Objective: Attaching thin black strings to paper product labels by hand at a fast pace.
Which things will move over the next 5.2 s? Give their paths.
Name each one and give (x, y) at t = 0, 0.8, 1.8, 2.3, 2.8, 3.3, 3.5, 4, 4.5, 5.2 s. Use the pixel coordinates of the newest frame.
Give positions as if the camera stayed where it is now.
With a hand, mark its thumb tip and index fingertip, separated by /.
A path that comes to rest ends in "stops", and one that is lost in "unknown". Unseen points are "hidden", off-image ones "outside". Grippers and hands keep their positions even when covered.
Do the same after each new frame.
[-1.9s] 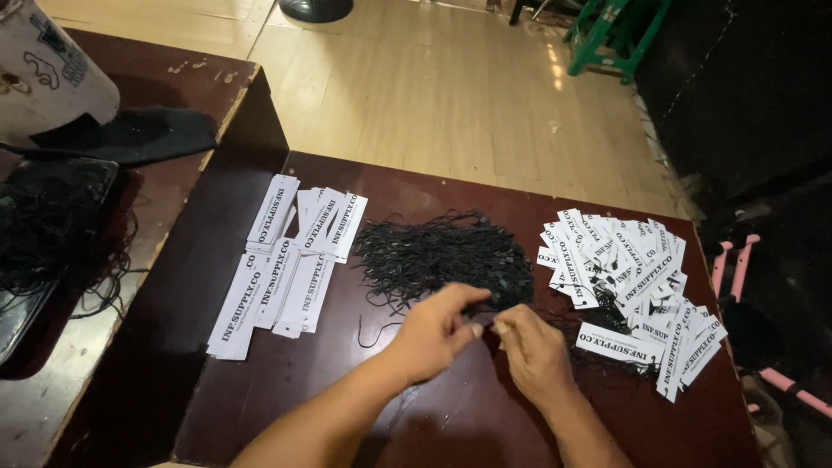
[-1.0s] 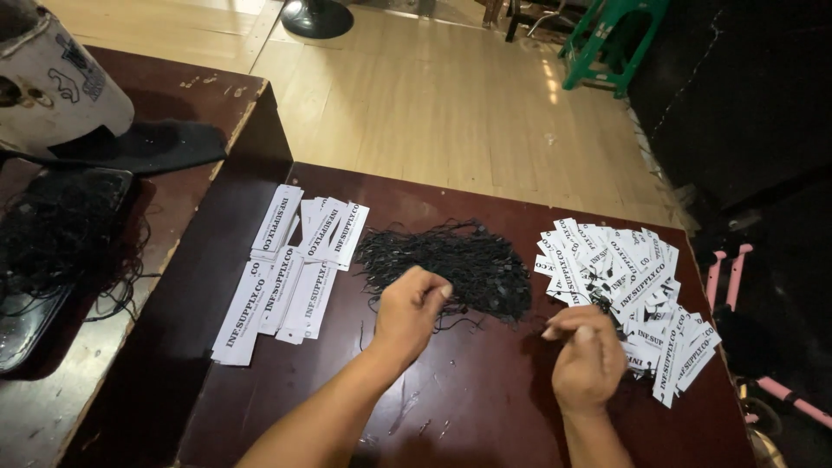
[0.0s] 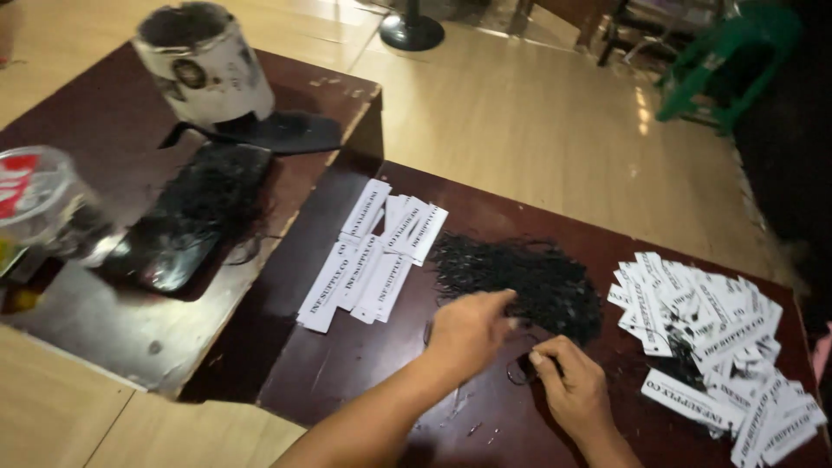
thin black string: (523, 364) (525, 368) (511, 324) (509, 308) (530, 325) (534, 322) (529, 324) (524, 318) (533, 324) (531, 324)
white INF.SUPPLY.CO paper label: (428, 235) (428, 235) (399, 227) (432, 251) (516, 302) (508, 320) (510, 323) (496, 336) (498, 334) (494, 340)
left hand: (512, 321)/(512, 294) (393, 238)/(379, 234) (385, 240)/(383, 247) (424, 264)/(429, 250) (504, 314)/(529, 293) (521, 298)/(532, 302) (526, 297)/(535, 297) (530, 301)/(528, 311) (528, 295)/(526, 313) (539, 315)/(528, 319)
right hand: (539, 354)/(536, 361) (537, 349)/(537, 358) (521, 319)/(518, 323) (524, 302)/(520, 306) (543, 301)/(538, 305) (546, 297)/(541, 300) (543, 299)/(540, 305) (532, 305)/(536, 313) (536, 308)/(541, 320) (528, 323)/(534, 307)

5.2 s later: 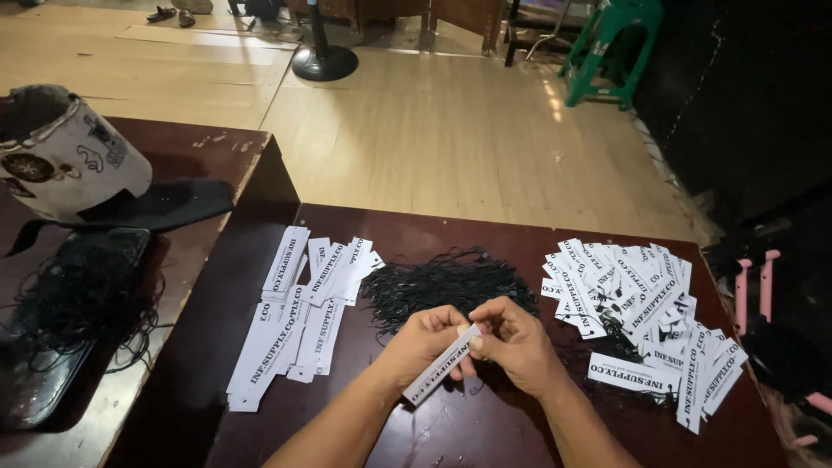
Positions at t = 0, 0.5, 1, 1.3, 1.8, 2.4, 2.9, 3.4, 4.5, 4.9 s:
thin black string: (473, 341) (457, 298) (452, 316) (412, 347) (419, 340) (419, 342) (490, 333) (470, 353) (562, 359) (629, 373)
white INF.SUPPLY.CO paper label: (442, 365) (467, 314) (457, 368) (418, 439) (434, 390) (476, 390) (528, 305) (472, 299) (614, 294) (697, 321)
left hand: (477, 330)/(470, 336) (410, 280)/(411, 292) (422, 298)/(415, 305) (399, 293)/(394, 296) (391, 299)/(393, 301) (393, 282)/(388, 292) (426, 290)/(418, 276) (470, 329)/(468, 331) (474, 337)/(479, 313) (490, 358)/(492, 346)
right hand: (471, 339)/(473, 322) (498, 313)/(500, 312) (482, 332)/(489, 310) (432, 397)/(421, 366) (424, 405)/(433, 372) (458, 381)/(456, 374) (529, 312)/(511, 307) (503, 322)/(495, 301) (578, 330)/(584, 337) (653, 357)/(666, 343)

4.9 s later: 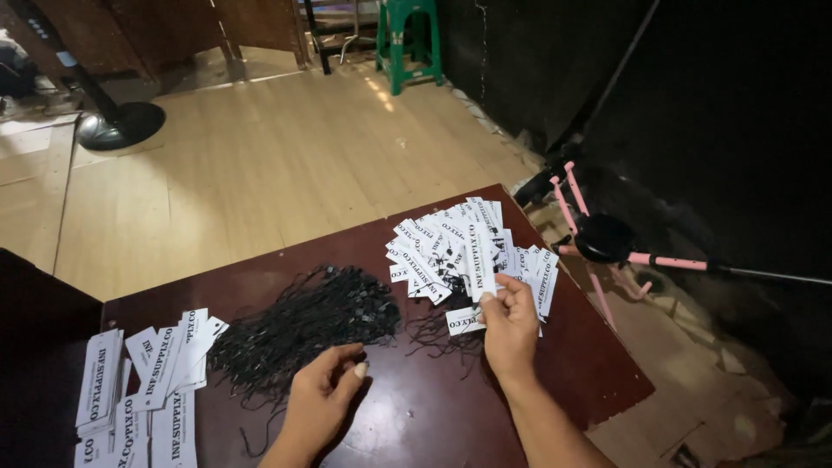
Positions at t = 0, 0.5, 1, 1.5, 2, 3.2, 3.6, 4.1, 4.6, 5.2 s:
thin black string: (478, 319) (495, 311) hidden hidden hidden hidden hidden hidden hidden hidden
white INF.SUPPLY.CO paper label: (480, 261) (493, 258) (456, 294) stops
thin black string: hidden hidden hidden (356, 359) (367, 349) (371, 325) (367, 321) (367, 373) (366, 384) (366, 387)
left hand: (362, 367)/(364, 354) (342, 356)/(347, 343) (325, 348)/(325, 336) (356, 364)/(347, 361) (353, 355)/(346, 357) (312, 331)/(304, 340) (298, 334)/(298, 337) (359, 363)/(361, 349) (358, 369)/(360, 350) (359, 370)/(362, 351)
right hand: (489, 296)/(494, 280) (497, 291)/(500, 277) (465, 308)/(462, 297) (371, 382)/(355, 365) (383, 350)/(384, 349) (423, 302)/(418, 295) (432, 298)/(427, 291) (373, 369)/(366, 355) (367, 376)/(365, 382) (369, 375)/(374, 381)

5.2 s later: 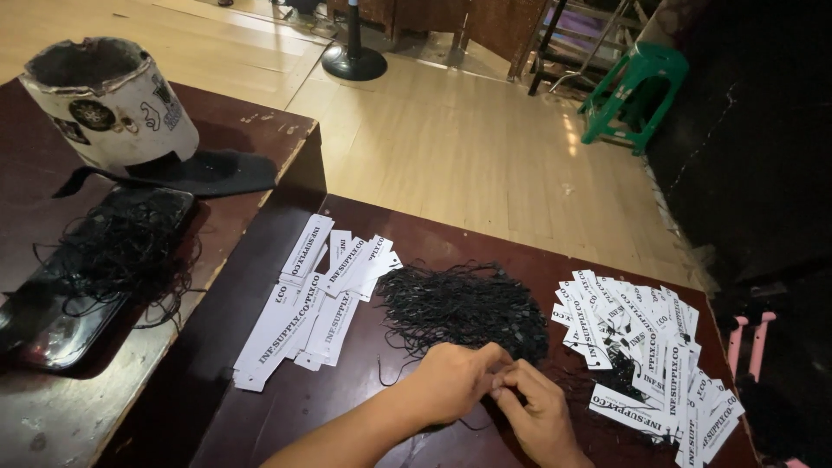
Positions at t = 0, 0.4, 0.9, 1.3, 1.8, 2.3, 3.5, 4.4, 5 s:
white INF.SUPPLY.CO paper label: (278, 334) (278, 334) (278, 334) (278, 334) (278, 334) (278, 334) (266, 336) (482, 351) (471, 339)
left hand: (492, 375)/(502, 361) (493, 378)/(500, 366) (501, 382)/(498, 374) (500, 380)/(498, 382) (493, 369)/(488, 366) (490, 377)/(491, 382) (287, 314)/(293, 306) (470, 359)/(493, 339) (473, 339)/(461, 341)
right hand: (496, 386)/(498, 394) (499, 384)/(500, 394) (508, 376)/(506, 392) (504, 381)/(502, 396) (502, 392)/(505, 378) (506, 383)/(497, 384) (494, 371)/(489, 387) (511, 365)/(505, 378) (505, 376)/(499, 386)

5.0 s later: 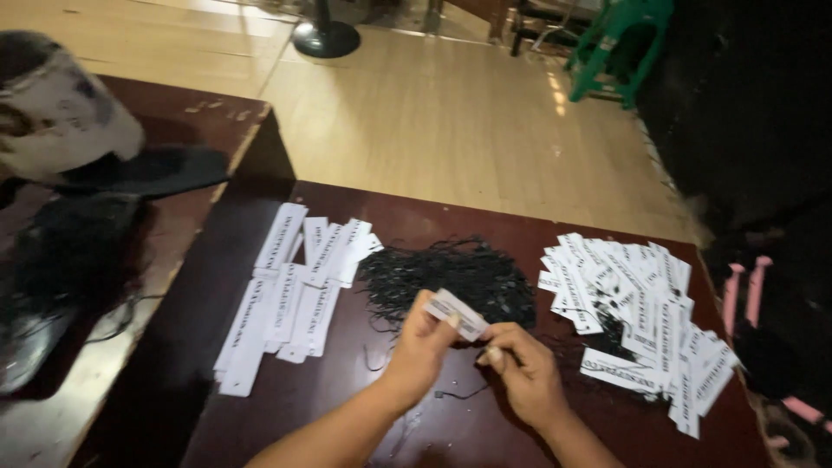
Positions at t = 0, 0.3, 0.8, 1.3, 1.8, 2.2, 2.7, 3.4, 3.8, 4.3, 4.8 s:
thin black string: (476, 380) (491, 365) (496, 366) (494, 366) (495, 351) (487, 357) (486, 342) (471, 332) (455, 309) (522, 354) (588, 387)
white INF.SUPPLY.CO paper label: (455, 316) (476, 337) (466, 362) (472, 364) (481, 355) (467, 393) (460, 387) (471, 356) (506, 313) (522, 300) (615, 322)
left hand: (458, 316)/(447, 319) (476, 351)/(466, 340) (485, 347)/(482, 346) (488, 353)/(497, 343) (490, 360)/(497, 344) (483, 354)/(480, 361) (474, 340)/(470, 352) (442, 298)/(442, 309) (389, 264)/(380, 276) (478, 349)/(476, 339) (490, 373)/(496, 350)
right hand: (493, 349)/(489, 360) (509, 340)/(505, 349) (507, 341)/(504, 344) (504, 339)/(501, 343) (505, 345)/(499, 349) (495, 354)/(492, 358) (513, 352)/(503, 331) (497, 360)/(495, 364) (522, 341)/(520, 341) (531, 331)/(531, 328) (610, 360)/(613, 358)

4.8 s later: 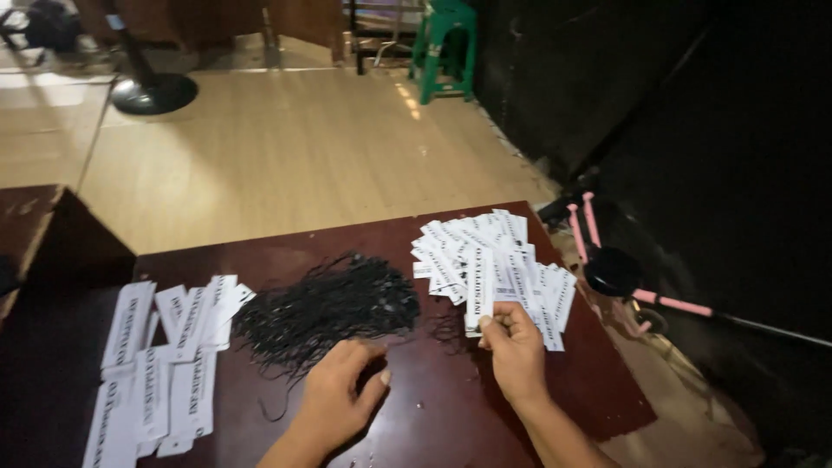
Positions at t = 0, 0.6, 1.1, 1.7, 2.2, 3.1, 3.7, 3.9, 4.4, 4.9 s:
thin black string: (476, 348) (546, 356) hidden hidden hidden hidden hidden hidden hidden hidden
white INF.SUPPLY.CO paper label: (478, 286) (554, 301) (525, 303) stops
thin black string: hidden hidden hidden hidden (346, 343) (365, 344) (369, 302) (357, 311) (367, 366) (372, 368)
left hand: (386, 374)/(386, 351) (381, 368)/(383, 357) (372, 360)/(378, 347) (317, 329)/(324, 313) (317, 329)/(323, 318) (346, 333)/(344, 336) (289, 312)/(295, 318) (289, 313)/(294, 306) (368, 355)/(368, 325) (371, 355)/(372, 322)
right hand: (484, 319)/(486, 316) (559, 329)/(562, 321) (548, 320)/(550, 309) (382, 341)/(376, 338) (365, 355)/(361, 347) (387, 335)/(385, 341) (440, 288)/(437, 283) (425, 309)/(415, 313) (370, 371)/(363, 353) (376, 370)/(375, 367)

